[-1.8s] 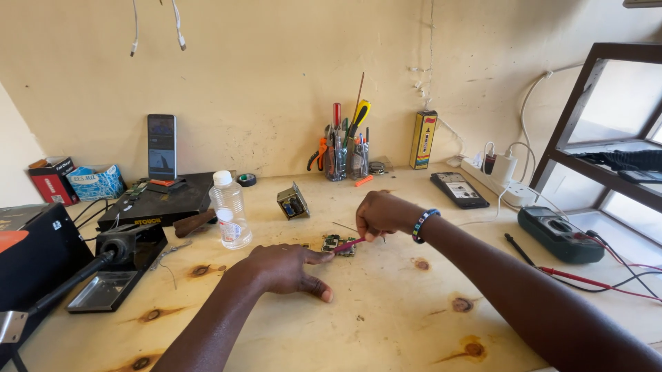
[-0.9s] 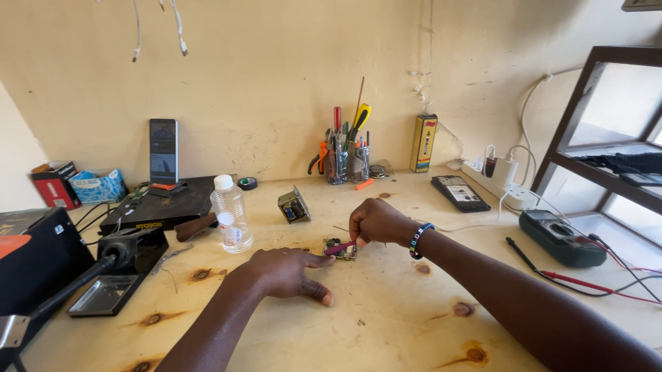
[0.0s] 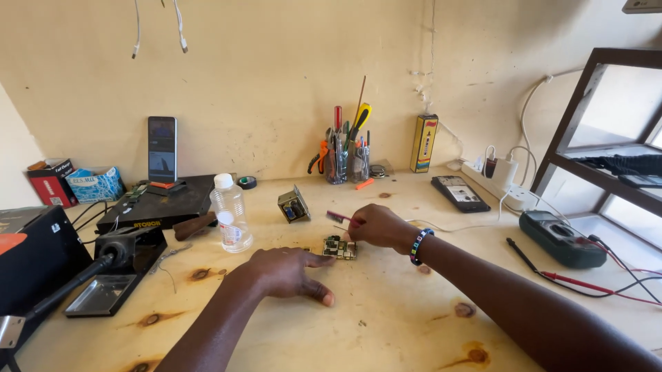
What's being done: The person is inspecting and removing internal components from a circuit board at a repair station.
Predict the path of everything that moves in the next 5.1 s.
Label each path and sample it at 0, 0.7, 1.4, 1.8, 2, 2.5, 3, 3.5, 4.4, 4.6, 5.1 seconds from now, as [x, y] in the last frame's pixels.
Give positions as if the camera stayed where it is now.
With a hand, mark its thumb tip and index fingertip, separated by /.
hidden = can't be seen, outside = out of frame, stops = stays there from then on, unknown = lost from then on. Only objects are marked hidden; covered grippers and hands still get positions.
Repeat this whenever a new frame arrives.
small green circuit board: [339, 248] [332, 223] [322, 218] [325, 217] [324, 219] [326, 221] [325, 222] [324, 222] [320, 218] [321, 220] [329, 221]
pink toothbrush: [357, 223] [364, 207] [361, 209] [363, 209] [363, 209] [363, 211] [362, 211] [364, 211] [359, 212] [358, 213] [361, 207]
left hand: [334, 299]/[333, 260] [311, 220]/[309, 219] [303, 217]/[308, 213] [305, 215]/[310, 211] [305, 215]/[310, 210] [308, 216]/[313, 211] [307, 217]/[312, 212] [304, 216]/[309, 211] [302, 212]/[309, 208] [302, 212]/[308, 209] [303, 203]/[317, 222]
right hand: [352, 235]/[355, 237] [348, 215]/[347, 213] [344, 212]/[338, 212] [347, 214]/[340, 213] [345, 215]/[340, 214] [344, 217]/[339, 217] [343, 218]/[341, 217] [343, 218]/[342, 217] [341, 220]/[338, 220] [340, 222]/[337, 222] [343, 215]/[338, 212]

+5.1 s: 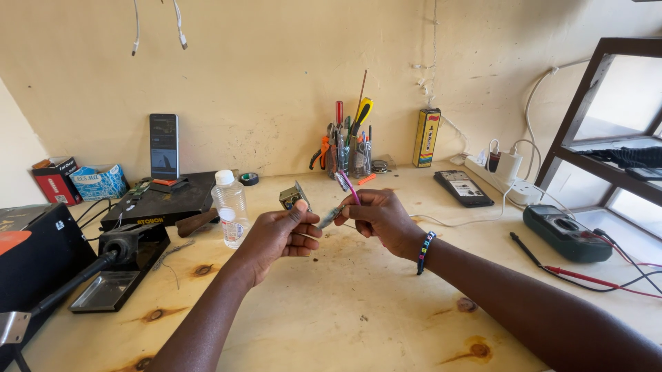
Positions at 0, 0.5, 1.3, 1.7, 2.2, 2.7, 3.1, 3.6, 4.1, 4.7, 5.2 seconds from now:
small green circuit board: [329, 218] [352, 261] [311, 231] [307, 226] [307, 228] [307, 228] [307, 228] [307, 228] [307, 228] [304, 229] [311, 232]
pink toothbrush: [359, 205] [346, 218] [366, 229] [395, 240] stops
left hand: [303, 201]/[318, 219] [340, 248]/[334, 234] [321, 219]/[315, 213] [315, 211]/[310, 203] [313, 212]/[310, 204] [314, 212]/[310, 203] [315, 211]/[311, 202] [315, 211]/[311, 202] [314, 210]/[310, 202] [309, 210]/[307, 204] [302, 211]/[307, 226]
right hand: [343, 212]/[338, 209] [339, 225]/[335, 225] [352, 230]/[356, 227] [333, 230]/[327, 228] [324, 242]/[321, 244] [323, 239]/[322, 245] [323, 240]/[322, 246] [324, 239]/[323, 247] [324, 240]/[323, 248] [321, 237]/[322, 242] [329, 227]/[327, 227]

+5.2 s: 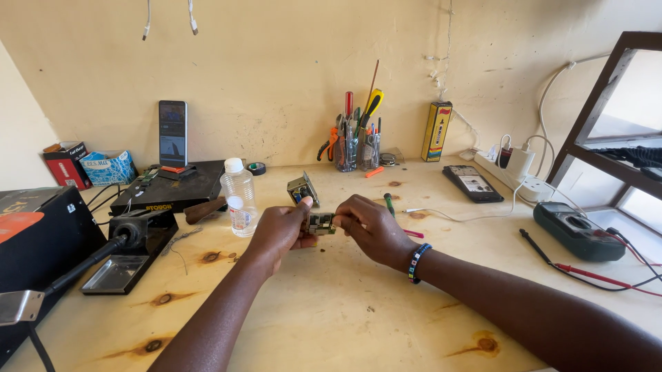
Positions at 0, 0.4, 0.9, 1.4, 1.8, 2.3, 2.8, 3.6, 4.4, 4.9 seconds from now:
small green circuit board: [320, 222] [327, 218] [327, 218] [326, 218] [326, 218] [325, 218] [327, 218] [318, 220] [344, 244] [343, 241]
left hand: [311, 201]/[315, 217] [318, 204]/[321, 205] [315, 206]/[321, 201] [315, 206]/[319, 200] [315, 207]/[321, 200] [314, 207]/[320, 200] [318, 206]/[322, 200] [312, 207]/[316, 202] [334, 229]/[344, 230] [332, 225]/[343, 232]
right hand: [338, 218]/[336, 217] [344, 208]/[340, 213] [346, 206]/[339, 213] [346, 207]/[338, 212] [346, 207]/[338, 212] [346, 207]/[338, 212] [346, 208]/[337, 213] [342, 207]/[336, 213] [403, 147]/[393, 145] [401, 148]/[393, 152]

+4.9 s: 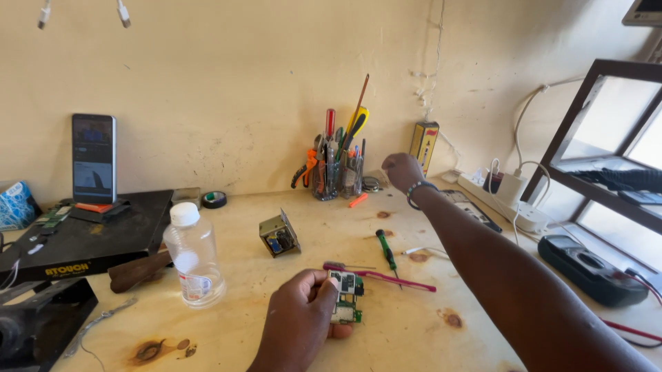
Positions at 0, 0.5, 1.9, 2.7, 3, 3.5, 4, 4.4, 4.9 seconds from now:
small green circuit board: [344, 297] [267, 233] [284, 250] [311, 281] stops
thin metal needle: [360, 268] [360, 268] [330, 231] [327, 295] [321, 294] [320, 297] [324, 300] stops
left hand: [332, 279]/[343, 284] [247, 227]/[256, 223] [268, 245]/[270, 233] [311, 277]/[309, 256] stops
right hand: [392, 168]/[383, 171] [388, 174]/[377, 172] [346, 240]/[341, 230] [330, 246]/[317, 256] [323, 256]/[321, 256] [317, 261]/[318, 256] stops

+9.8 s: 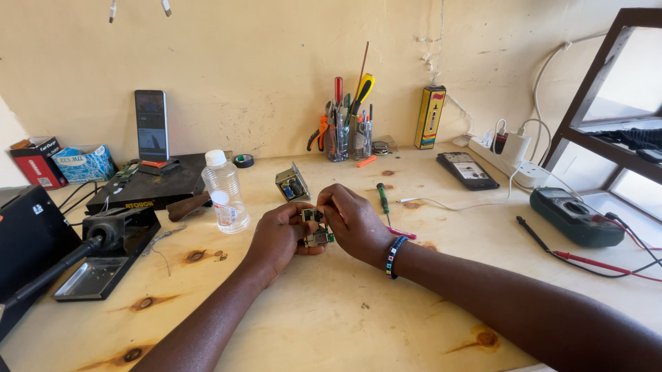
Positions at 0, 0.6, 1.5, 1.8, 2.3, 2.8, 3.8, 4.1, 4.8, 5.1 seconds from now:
small green circuit board: [317, 228] [316, 228] [317, 224] [314, 218] [316, 218] [312, 214] [313, 219] stops
left hand: [317, 222]/[319, 206] [316, 222]/[317, 206] [313, 222]/[314, 205] [309, 215]/[309, 199] [312, 214]/[312, 197] [310, 208]/[309, 194] [312, 209]/[318, 196] stops
right hand: [325, 205]/[319, 201] [325, 203]/[318, 202] [345, 187]/[342, 182] [335, 197]/[329, 197] [331, 206]/[324, 206] [335, 188]/[341, 188] [317, 206]/[320, 205] stops

